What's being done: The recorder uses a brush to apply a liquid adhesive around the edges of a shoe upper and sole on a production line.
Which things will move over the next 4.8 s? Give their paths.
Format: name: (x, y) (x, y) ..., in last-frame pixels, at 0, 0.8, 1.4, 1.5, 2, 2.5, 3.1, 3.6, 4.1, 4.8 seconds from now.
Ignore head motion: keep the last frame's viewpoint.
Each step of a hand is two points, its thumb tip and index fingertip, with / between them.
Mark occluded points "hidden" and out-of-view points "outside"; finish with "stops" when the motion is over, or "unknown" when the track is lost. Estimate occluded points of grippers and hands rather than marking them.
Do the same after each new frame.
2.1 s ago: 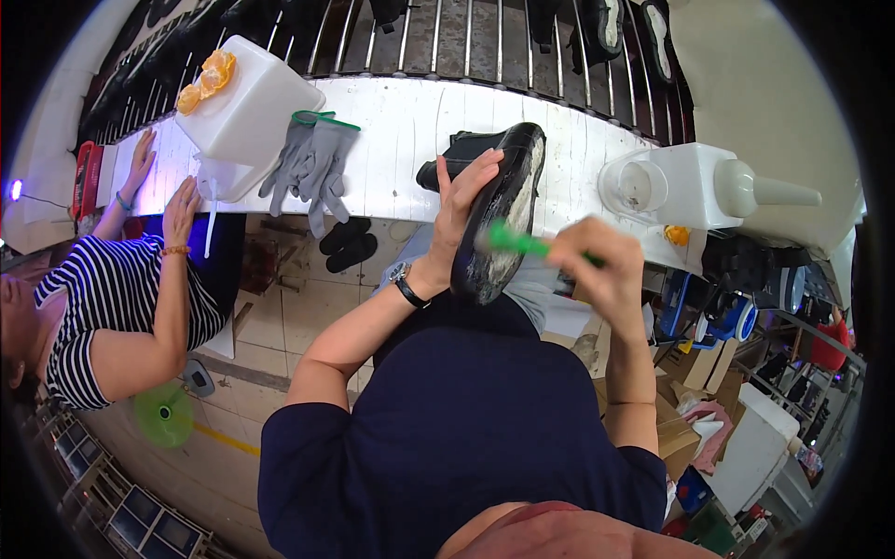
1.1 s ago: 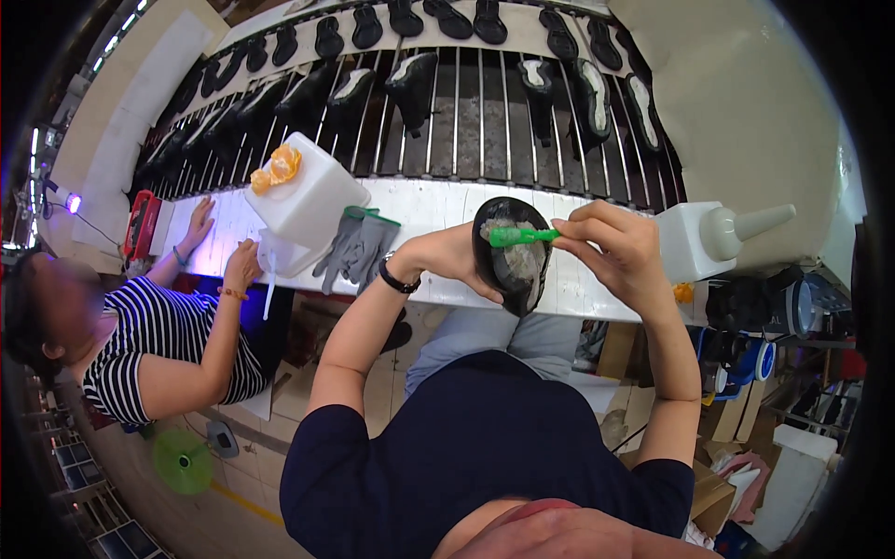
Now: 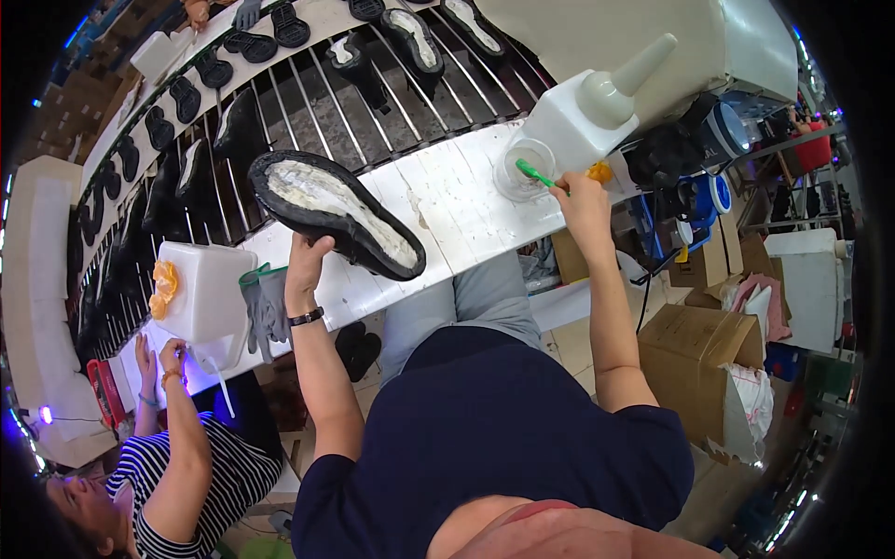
green toothbrush: (538, 176) (468, 145) (428, 223) (421, 210) (367, 155) (401, 202) (413, 224) (449, 273) (442, 273) (433, 269)
black ankle boot upper: (338, 214) (388, 248) (392, 248) (392, 249) (403, 254) (388, 255) (376, 252) (382, 247) (424, 273) (437, 315)
left hand: (330, 237)/(324, 208) (331, 220)/(367, 208) (342, 224)/(358, 205) (346, 227)/(360, 207) (383, 244)/(359, 214) (353, 240)/(356, 215) (327, 231)/(339, 208) (336, 216)/(352, 205) (396, 223)/(431, 231) (434, 278)/(478, 291)
right hand: (552, 188)/(559, 185) (492, 162)/(483, 157) (452, 222)/(445, 211) (445, 209)/(441, 200) (398, 155)/(399, 145) (425, 194)/(428, 184) (440, 220)/(440, 210) (469, 265)/(459, 253) (460, 264)/(453, 252) (448, 258)/(437, 245)

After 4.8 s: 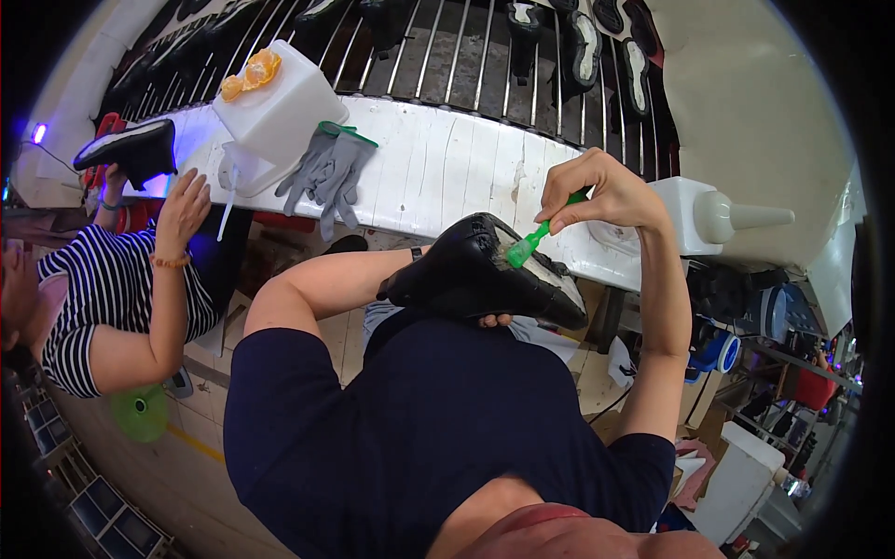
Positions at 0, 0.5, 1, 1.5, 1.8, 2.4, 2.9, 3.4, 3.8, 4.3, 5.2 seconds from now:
green toothbrush: (537, 235) (645, 127) (512, 133) (478, 244) (524, 246) (607, 212) (614, 237) (622, 246) (627, 261) stops
black ankle boot upper: (482, 277) (451, 130) (457, 192) (459, 192) (448, 190) (452, 174) (445, 145) (440, 17) stops
left hand: (510, 244)/(531, 282) (470, 160)/(456, 131) (461, 212)/(441, 180) (466, 214)/(446, 178) (458, 202)/(411, 157) (455, 221)/(425, 146) (434, 210)/(423, 141) (432, 50)/(421, 31) (286, 29)/(330, 32) (234, 516)/(300, 553) (283, 463)/(369, 481)
right hand: (554, 235)/(551, 219) (643, 152)/(641, 144) (528, 150)/(529, 149) (496, 248)/(494, 237) (533, 257)/(531, 244) (606, 237)/(607, 228) (624, 259)/(633, 256) (634, 245)/(638, 234) (516, 231)/(521, 238) (509, 250)/(510, 216) (509, 254)/(519, 221)

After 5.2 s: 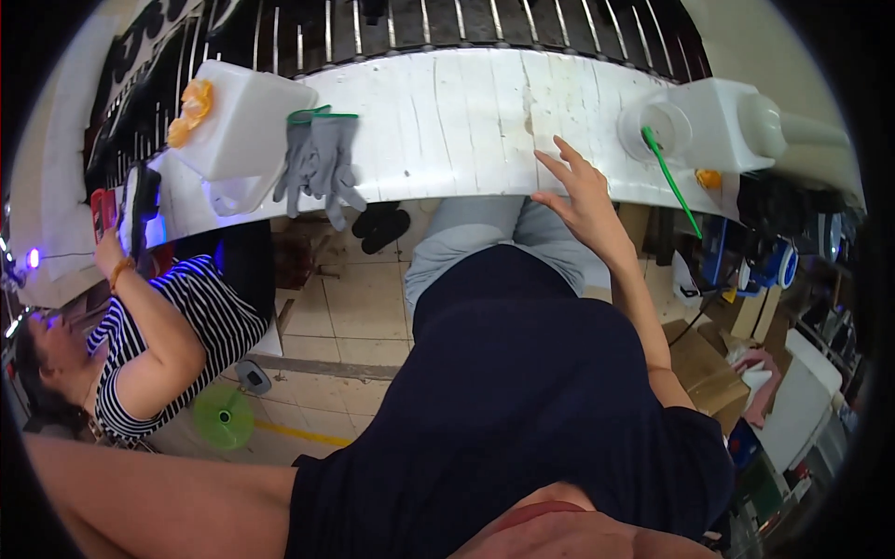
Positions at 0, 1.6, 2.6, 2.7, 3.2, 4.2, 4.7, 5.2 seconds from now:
left hand: (323, 509)/(378, 545) (470, 363)/(542, 182) (465, 105)/(414, 15) (499, 77)/(452, 8) (580, 91)/(569, 76) (594, 26)/outside (668, 80)/outside (635, 74)/outside
right hand: (538, 197)/(540, 156) (538, 220)/(549, 169) (688, 128)/(608, 60) (691, 110)/(610, 39) (674, 73)/(614, 0) (602, 19)/outside (698, 60)/outside (801, 143)/(721, 0)

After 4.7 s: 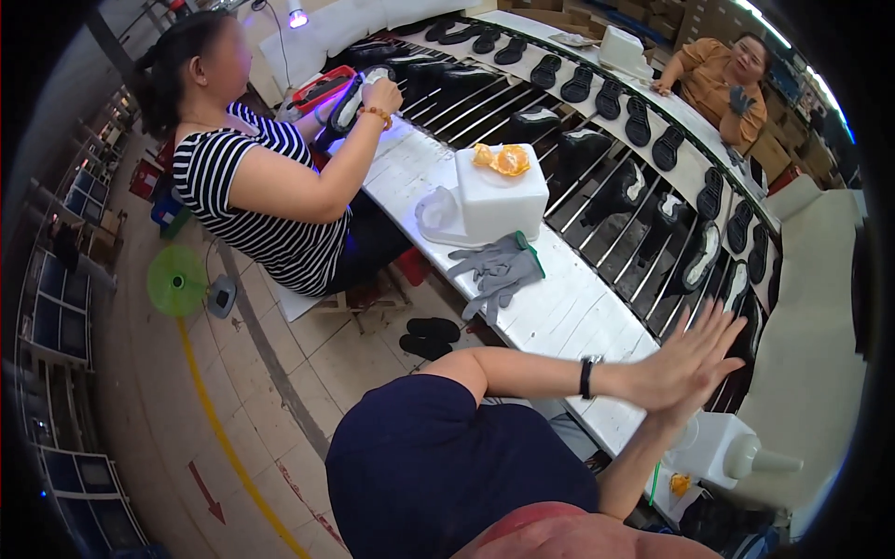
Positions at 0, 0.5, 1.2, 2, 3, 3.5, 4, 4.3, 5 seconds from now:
green toothbrush: (654, 482) (654, 482) (654, 482) (654, 482) (654, 482) (654, 482) (660, 455) (657, 458) (669, 451)
black ankle boot upper: (698, 261) (698, 261) (698, 261) (698, 261) (693, 296) (615, 333) (607, 331) (599, 337) (553, 322)
left hand: (710, 388)/(722, 321) (698, 377)/(714, 319) (666, 389)/(694, 365) (677, 351)/(686, 279) (601, 350)/(594, 302) (609, 349)/(614, 328) (604, 368)/(610, 341) (591, 371)/(597, 310) (550, 352)/(548, 322)
right hand: (731, 386)/(734, 325) (753, 423)/(763, 358) (686, 281)/(676, 256) (687, 270)/(723, 283) (708, 314)/(719, 315) (661, 408)/(673, 399) (649, 469)/(660, 473) (640, 473)/(649, 475) (655, 468)/(659, 472)

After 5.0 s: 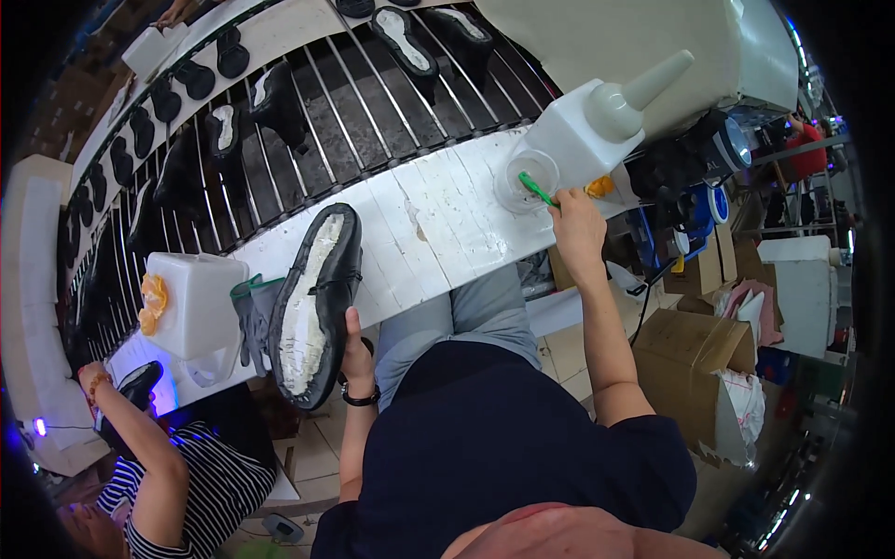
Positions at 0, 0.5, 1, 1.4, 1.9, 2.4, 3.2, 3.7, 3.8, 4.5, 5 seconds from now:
green toothbrush: (538, 191) (533, 191) (420, 303) (406, 255) (401, 207) (405, 198) (423, 301) (404, 283) (407, 298) (394, 291) (336, 286)
black ankle boot upper: (316, 305) (347, 295) (396, 289) (406, 286) (406, 286) (406, 285) (399, 285) (388, 282) (389, 281) (389, 300) (375, 264)
left hand: (353, 309)/(323, 297) (398, 291)/(343, 254) (405, 290)/(366, 263) (430, 290)/(377, 273) (445, 290)/(380, 286) (428, 291)/(394, 285) (431, 287)/(378, 273) (423, 289)/(363, 261) (426, 293)/(363, 257) (424, 319)/(374, 252) (392, 319)/(388, 235)
right hand: (552, 210)/(560, 207) (543, 207)/(542, 200) (443, 299)/(435, 286) (445, 269)/(444, 261) (436, 210)/(443, 210) (440, 205)/(447, 206) (453, 298)/(456, 290) (442, 275)/(441, 267) (441, 290)/(439, 281) (437, 283)/(430, 269) (401, 247)/(396, 231)

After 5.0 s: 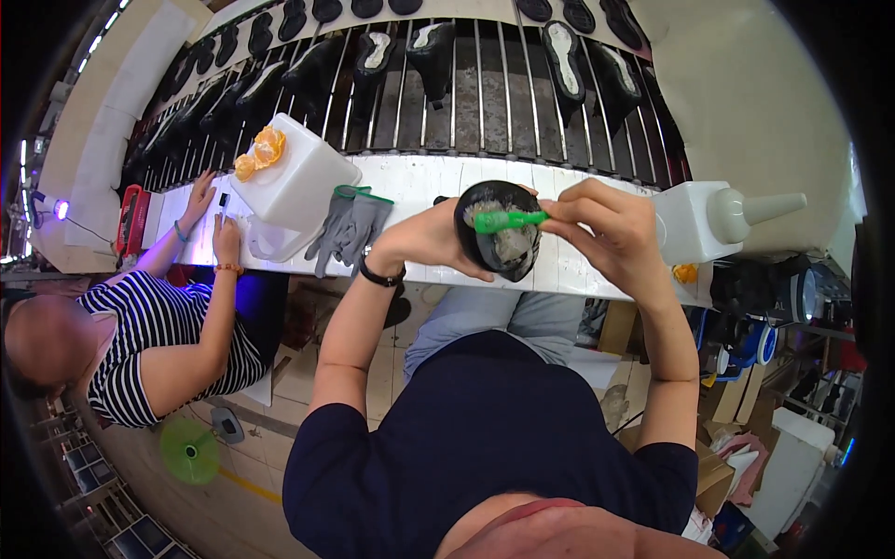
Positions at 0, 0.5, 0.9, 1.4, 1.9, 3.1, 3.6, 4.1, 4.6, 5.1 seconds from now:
green toothbrush: (520, 219) (527, 192) (514, 187) (587, 211) (637, 247) (554, 241) (547, 192) (542, 170) (552, 255) (556, 295)
black ankle boot upper: (498, 231) (497, 198) (490, 190) (469, 178) (465, 211) (506, 243) (511, 244) (511, 249) (500, 243) (499, 238)
left hand: (488, 284)/(523, 214) (466, 242)/(502, 197) (467, 222)/(494, 185) (451, 212)/(468, 162) (438, 168)/(466, 173) (476, 195)/(498, 195) (496, 217)/(494, 195) (503, 228)/(497, 200) (476, 207)/(490, 193) (474, 196)/(488, 193)
right hand: (546, 226)/(551, 211) (556, 183)/(565, 171) (542, 178)/(546, 161) (601, 230)/(607, 219) (643, 265)/(649, 264) (573, 251)/(577, 243) (563, 203)/(568, 197) (567, 177)/(572, 174) (572, 259)/(571, 247) (573, 288)/(578, 279)

